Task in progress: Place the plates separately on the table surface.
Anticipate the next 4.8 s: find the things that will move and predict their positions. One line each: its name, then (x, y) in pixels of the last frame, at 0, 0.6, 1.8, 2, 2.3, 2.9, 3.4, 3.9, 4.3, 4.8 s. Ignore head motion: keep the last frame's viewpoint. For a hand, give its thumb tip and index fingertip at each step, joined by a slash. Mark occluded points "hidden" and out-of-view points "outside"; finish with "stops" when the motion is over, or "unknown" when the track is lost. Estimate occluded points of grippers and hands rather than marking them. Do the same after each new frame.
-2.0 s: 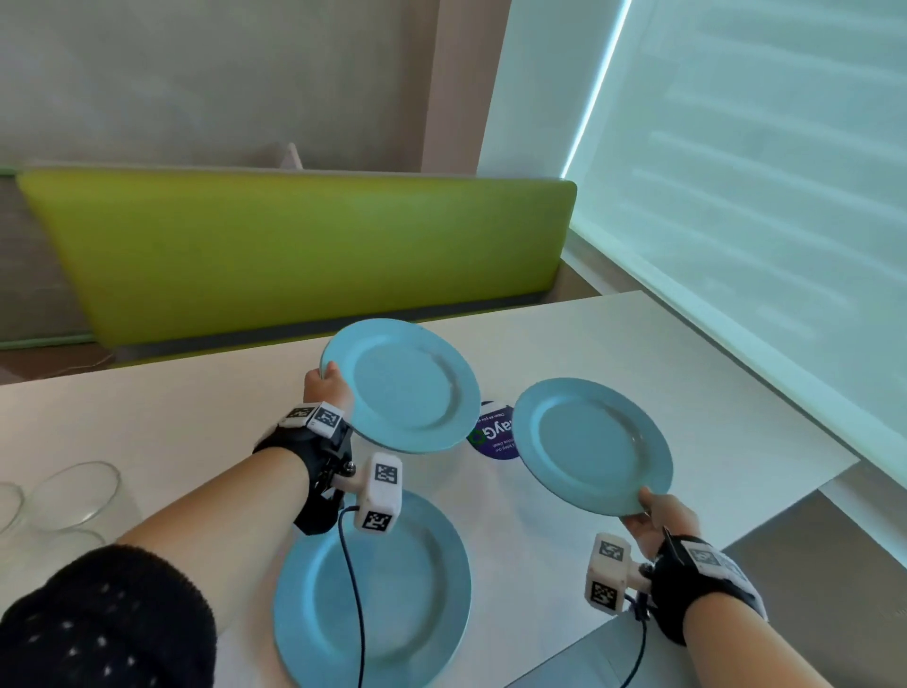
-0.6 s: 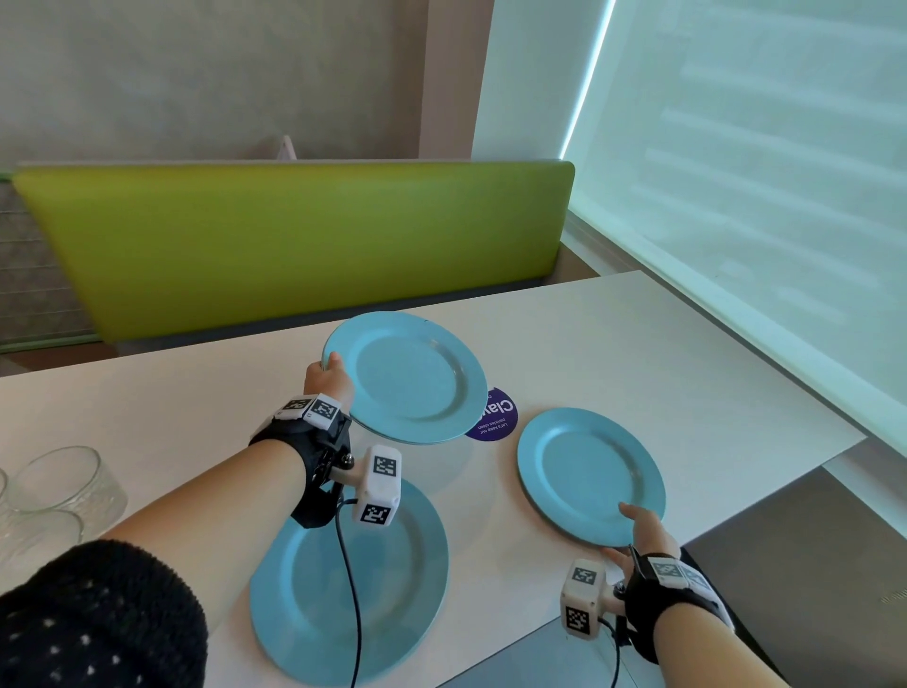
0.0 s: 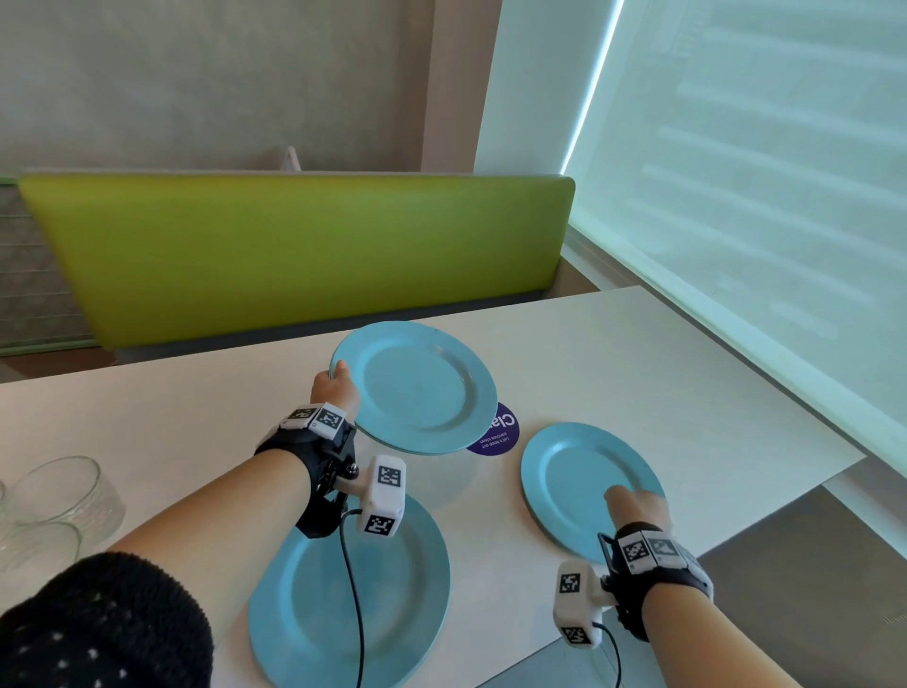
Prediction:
light blue plate: hidden hidden (369, 393) (356, 404) (342, 409) (325, 398) (322, 395) (311, 397) stops
light blue plate: (414, 386) (382, 395) (164, 356) (161, 356) (166, 350) (166, 348) (188, 349) (329, 375) (457, 368) (512, 371)
left hand: (337, 361)/(336, 378) (296, 357)/(302, 382) (54, 355)/(71, 373) (44, 353)/(61, 371) (47, 348)/(65, 367) (48, 341)/(59, 363) (70, 340)/(87, 360) (245, 348)/(264, 364) (350, 338)/(353, 359) (341, 342)/(341, 356)
right hand: (610, 496)/(624, 502) (443, 412)/(453, 406) (390, 418)/(399, 417) (375, 425)/(384, 424) (357, 427)/(362, 432) (316, 422)/(334, 429) (329, 411)/(345, 420) (390, 409)/(382, 401) (503, 399)/(504, 399) (549, 396)/(552, 397)

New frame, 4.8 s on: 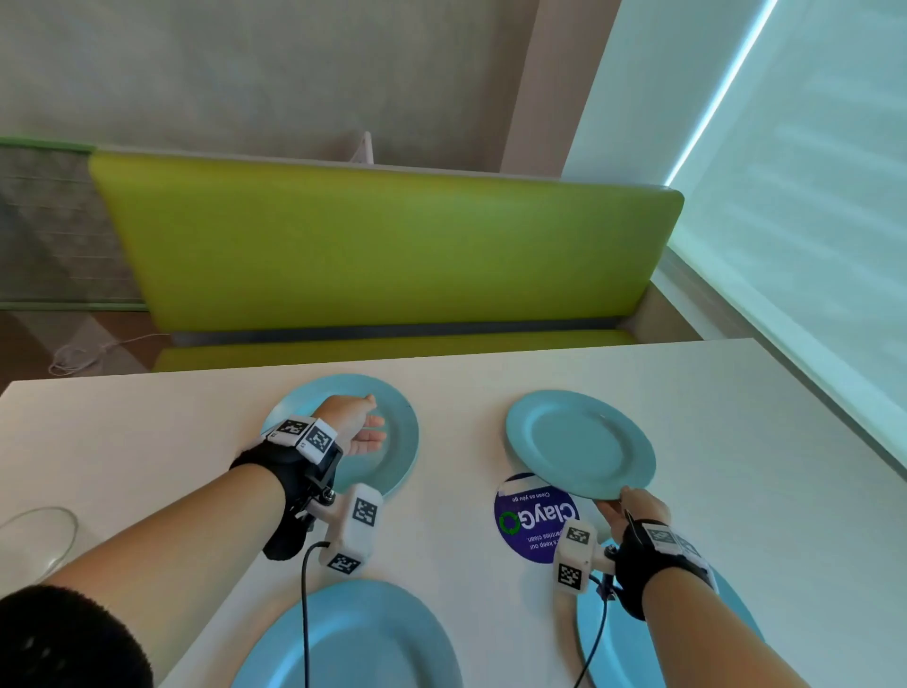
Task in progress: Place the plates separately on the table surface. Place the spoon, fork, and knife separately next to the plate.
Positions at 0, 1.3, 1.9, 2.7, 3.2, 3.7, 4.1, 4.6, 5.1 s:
light blue plate: (580, 444) (567, 421) stops
left hand: (375, 396)/(375, 408) (377, 401)/(375, 409) (377, 401)/(375, 408) (375, 401)/(372, 410) (368, 426)/(367, 432) (220, 611)/(218, 626) outside outside outside
right hand: (625, 492)/(627, 488) (591, 457)/(602, 468) (588, 460)/(592, 468) (590, 451)/(598, 462) (586, 482)/(592, 492) (434, 662)/(427, 672) outside outside outside

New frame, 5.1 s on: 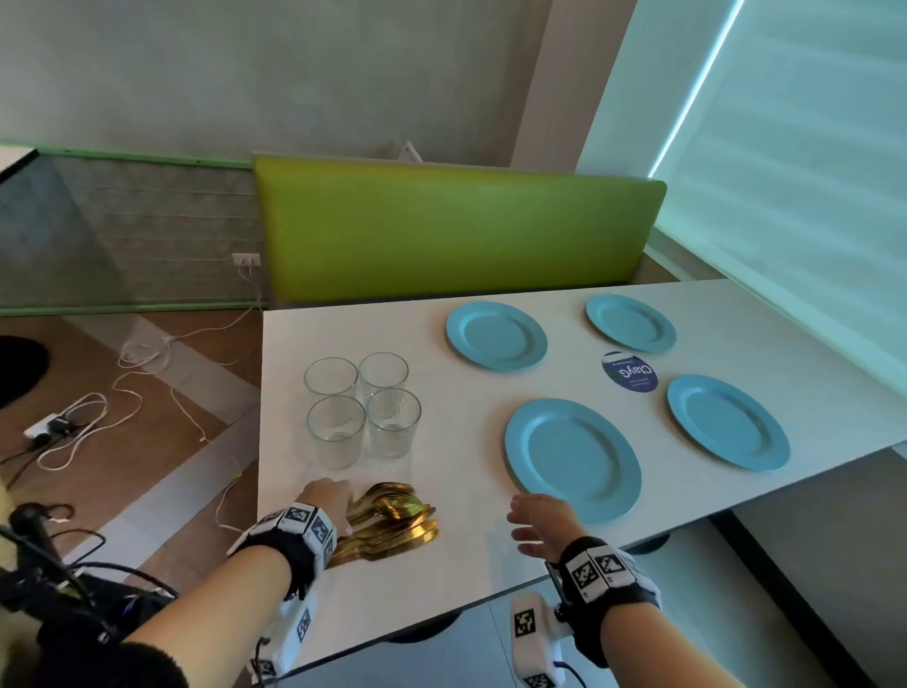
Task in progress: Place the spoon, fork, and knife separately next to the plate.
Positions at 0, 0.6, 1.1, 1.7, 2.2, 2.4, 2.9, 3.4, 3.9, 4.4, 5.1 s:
bunch of gold forks and spoons: (373, 505) (365, 493) (414, 465) (573, 434) (653, 364) (661, 353) (674, 336) (681, 338) (683, 338) (674, 334) (693, 322)
gold spoon: hidden hidden hidden hidden (656, 428) (661, 435) (634, 439) (633, 435) (635, 435) (643, 436) (643, 436)
left hand: (352, 521)/(346, 487) (351, 498)/(349, 489) (393, 468)/(397, 461) (555, 458)/(549, 453) (588, 408)/(591, 408) (586, 399)/(588, 399) (579, 383)/(586, 385) (583, 388)/(590, 390) (584, 388)/(591, 389) (592, 389)/(598, 391) (638, 380)/(639, 374)
right hand: (514, 508)/(511, 507) (514, 512)/(511, 510) (512, 506)/(508, 503) (558, 446)/(552, 448) (646, 434)/(645, 438) (652, 444)/(655, 446) (630, 444)/(631, 454) (627, 445)/(639, 447) (624, 442)/(639, 444) (627, 407)/(637, 414) (637, 368)/(639, 373)

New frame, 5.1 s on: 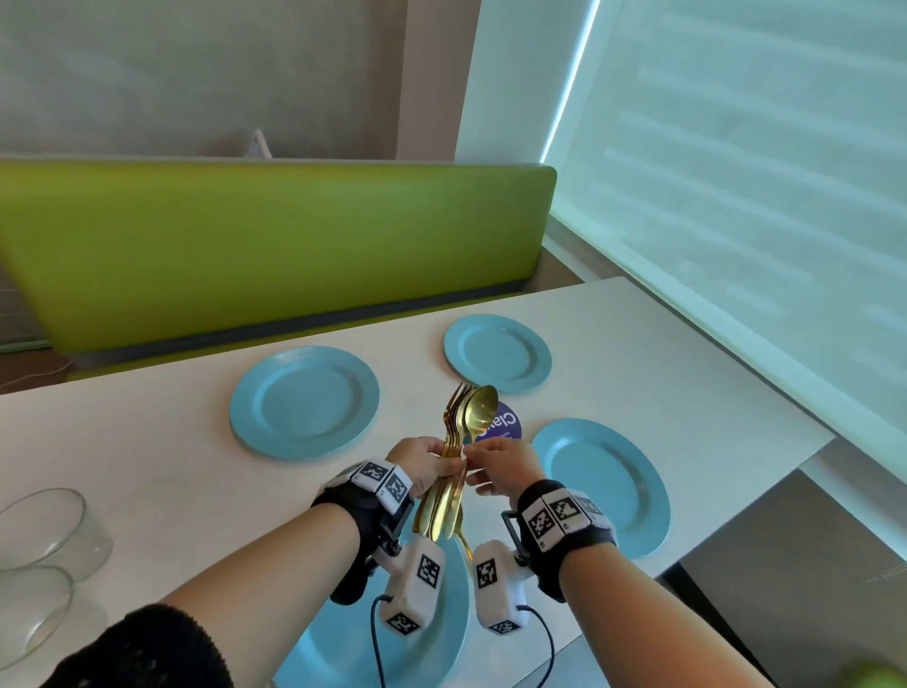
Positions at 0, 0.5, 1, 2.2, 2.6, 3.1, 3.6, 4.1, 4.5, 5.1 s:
bunch of gold forks and spoons: (453, 450) (472, 397) (461, 397) (460, 411) (438, 422) (404, 455) (405, 475) (383, 451) stops
gold spoon: hidden (609, 428) (634, 447) hidden (645, 453) stops
gold fork: hidden hidden hidden hidden hidden hidden (448, 410) (523, 491) (523, 513) (521, 509)
left hand: (461, 469)/(460, 463) (485, 410)/(485, 410) (473, 402)/(472, 405) (472, 422)/(473, 425) (450, 443)/(448, 441) (413, 490)/(408, 478) (415, 494)/(411, 494) (390, 470)/(394, 473) (394, 465)/(398, 466) (398, 461)/(402, 462)
right hand: (465, 448)/(463, 458) (611, 421)/(612, 426) (647, 443)/(648, 453) (601, 405)/(603, 412) (453, 414)/(449, 417) (406, 459)/(415, 473) (441, 413)/(438, 428) (519, 486)/(528, 496) (518, 509)/(523, 519) (524, 501)/(537, 494)

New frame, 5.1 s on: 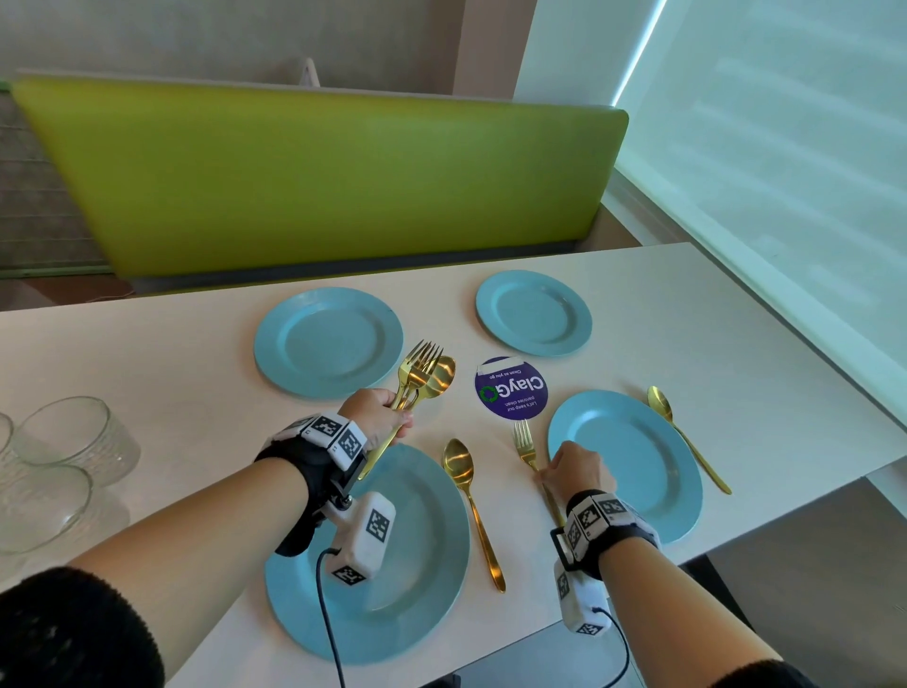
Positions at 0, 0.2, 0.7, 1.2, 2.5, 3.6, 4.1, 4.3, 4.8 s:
bunch of gold forks and spoons: (401, 400) (402, 401) (405, 403) (410, 401) (431, 361) (414, 306) stops
gold fork: (539, 477) (543, 478) (545, 481) (547, 481) (528, 498) stops
left hand: (409, 412)/(413, 414) (409, 415)/(413, 415) (415, 416)/(417, 417) (415, 413)/(419, 409) (450, 392)/(443, 372) (421, 313)/(427, 311) stops
right hand: (540, 469)/(555, 464) (542, 471)/(563, 468) (546, 485)/(563, 477) (542, 481)/(562, 472) (458, 380)/(455, 377) (589, 299)/(598, 303) (592, 314)/(602, 316) (594, 314)/(597, 323) (592, 306)/(589, 312)

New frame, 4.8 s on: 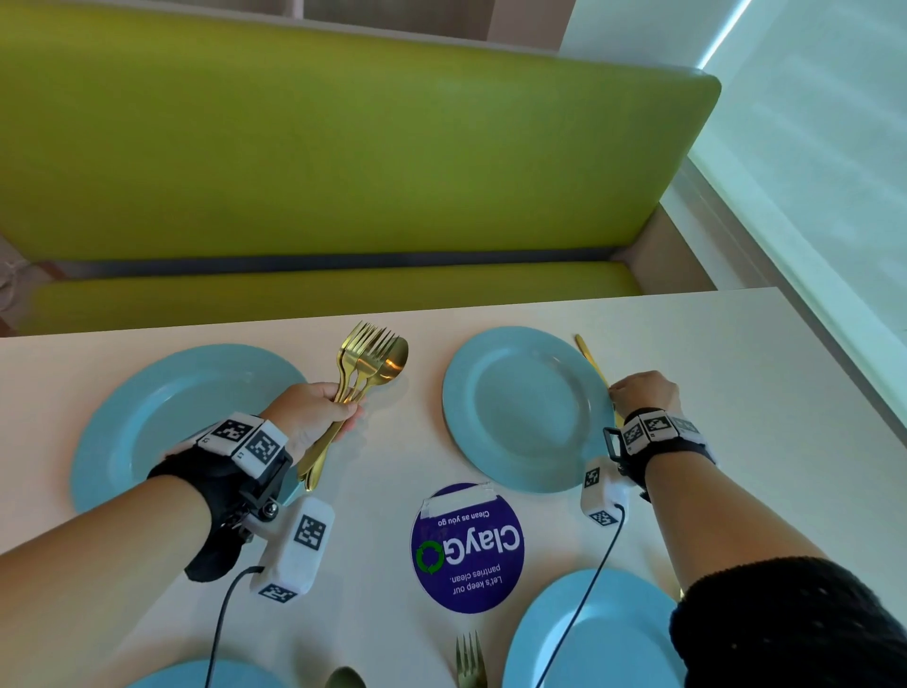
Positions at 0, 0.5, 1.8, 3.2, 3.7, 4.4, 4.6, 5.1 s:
bunch of gold forks and spoons: (347, 397) (344, 400) outside (181, 416) (204, 408) (218, 411) stops
gold spoon: (602, 379) (588, 357) (612, 403) stops
gold fork: hidden hidden (174, 673) (407, 417) (418, 404) (419, 390) (422, 389) (427, 392)
left hand: (349, 409)/(362, 409) (350, 413)/(362, 413) outside (194, 427)/(193, 426) (215, 421)/(216, 417) (229, 426)/(232, 421) (227, 428)/(230, 423) (227, 434)/(230, 429)
right hand: (620, 395)/(614, 399) (610, 371)/(603, 364) (171, 653)/(183, 638) (420, 425)/(423, 439) (431, 421)/(434, 426) (441, 407)/(439, 413) (440, 408)/(438, 414) (446, 413)/(443, 416)

